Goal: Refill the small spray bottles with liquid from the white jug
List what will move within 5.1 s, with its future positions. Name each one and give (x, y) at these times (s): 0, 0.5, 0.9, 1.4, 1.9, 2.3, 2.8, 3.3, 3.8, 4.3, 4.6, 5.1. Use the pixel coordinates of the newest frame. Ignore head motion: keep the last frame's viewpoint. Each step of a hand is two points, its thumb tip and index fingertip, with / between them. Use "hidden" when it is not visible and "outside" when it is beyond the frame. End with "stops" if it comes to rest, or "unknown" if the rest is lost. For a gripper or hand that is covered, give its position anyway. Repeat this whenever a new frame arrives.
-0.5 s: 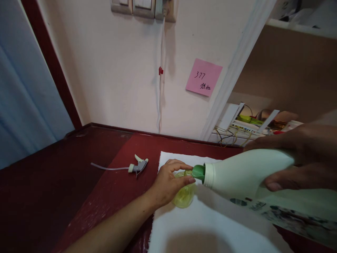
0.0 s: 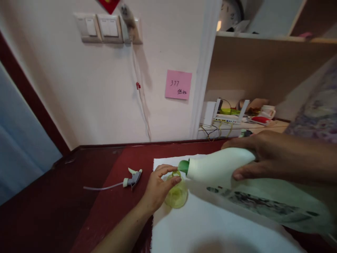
white jug with green spout: (252, 186) (243, 170) (209, 160) stops
grey trigger spray head with tube: (134, 179) (134, 179) (134, 179) (134, 179) (133, 178) (125, 162) (146, 119) (159, 123) (169, 153) (169, 157) (171, 159) (175, 160)
left hand: (181, 177)/(180, 170) (179, 172)/(176, 163) (164, 153)/(159, 158) (121, 160)/(117, 174) (125, 187)/(133, 177) (120, 171)/(122, 162) (150, 129)/(143, 125) (163, 132)/(158, 128) (175, 159)/(168, 156) (175, 168)/(168, 160) (176, 170)/(169, 160) (180, 171)/(174, 163)
right hand: (234, 167)/(234, 156) (250, 152)/(248, 138) (223, 151)/(225, 141) (241, 154)/(243, 144) (194, 196)/(190, 187) (190, 197)/(190, 179) (175, 204)/(178, 172) (176, 205)/(177, 172) (176, 204)/(177, 172) stops

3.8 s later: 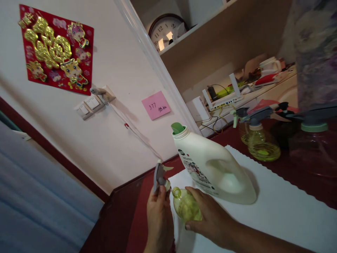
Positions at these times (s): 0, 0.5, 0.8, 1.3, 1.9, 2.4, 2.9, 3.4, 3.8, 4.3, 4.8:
small yellow translucent bottle: (186, 205) (186, 205) (187, 205) (187, 206) (183, 218) (183, 222) (183, 222) (184, 222) (183, 222) (183, 223) (181, 227)
grey trigger spray head with tube: (160, 176) (165, 179) (168, 180) (171, 180) (171, 185) (176, 185) (175, 187) (176, 185) (175, 186) stops
left hand: (164, 182)/(162, 179) (170, 190)/(167, 181) (172, 191)/(169, 181) (175, 191)/(173, 182) (175, 192)/(177, 185) (182, 198)/(178, 185) (183, 198)/(181, 187) (185, 198)/(181, 186) (185, 198)/(182, 188) (185, 199)/(180, 187) (181, 194)/(177, 190)
right hand: (191, 226)/(186, 188) (191, 228)/(186, 187) (190, 228)/(187, 187) (189, 226)/(186, 186) (177, 179)/(162, 180) (178, 183)/(175, 181) (174, 186)/(174, 187) stops

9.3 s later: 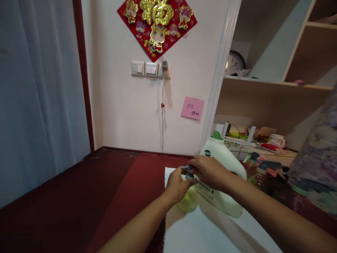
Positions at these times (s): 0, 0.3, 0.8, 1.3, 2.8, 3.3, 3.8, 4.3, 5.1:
small yellow translucent bottle: (187, 197) (187, 197) (187, 194) (186, 192) (271, 203) (268, 203) (266, 201) (265, 204) (265, 204)
grey trigger spray head with tube: (189, 170) (189, 171) (190, 169) (192, 168) (289, 186) (283, 185) (283, 179) (281, 182) (281, 182)
left hand: (196, 180)/(191, 173) (196, 179)/(195, 175) (198, 187)/(193, 175) (169, 161)/(181, 165) unknown
right hand: (194, 170)/(193, 173) (195, 170)/(193, 173) (197, 169)/(191, 159) (188, 208)/(196, 179) (273, 198)/(274, 194) (268, 212)/(278, 197) (273, 211)/(282, 198) (279, 212)/(294, 230) (277, 215)/(269, 205)

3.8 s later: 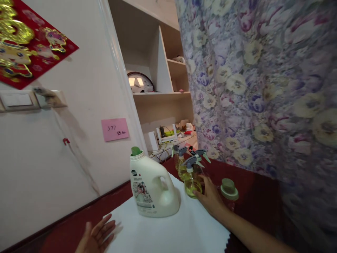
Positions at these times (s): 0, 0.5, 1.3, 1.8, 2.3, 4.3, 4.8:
left hand: (92, 218)/(110, 216) (102, 223)/(107, 225) (72, 222)/(63, 235) outside outside outside unknown
right hand: (196, 190)/(197, 176) (197, 190)/(205, 197) (196, 194)/(191, 190) (148, 225)/(128, 207) (30, 228)/(36, 169) unknown

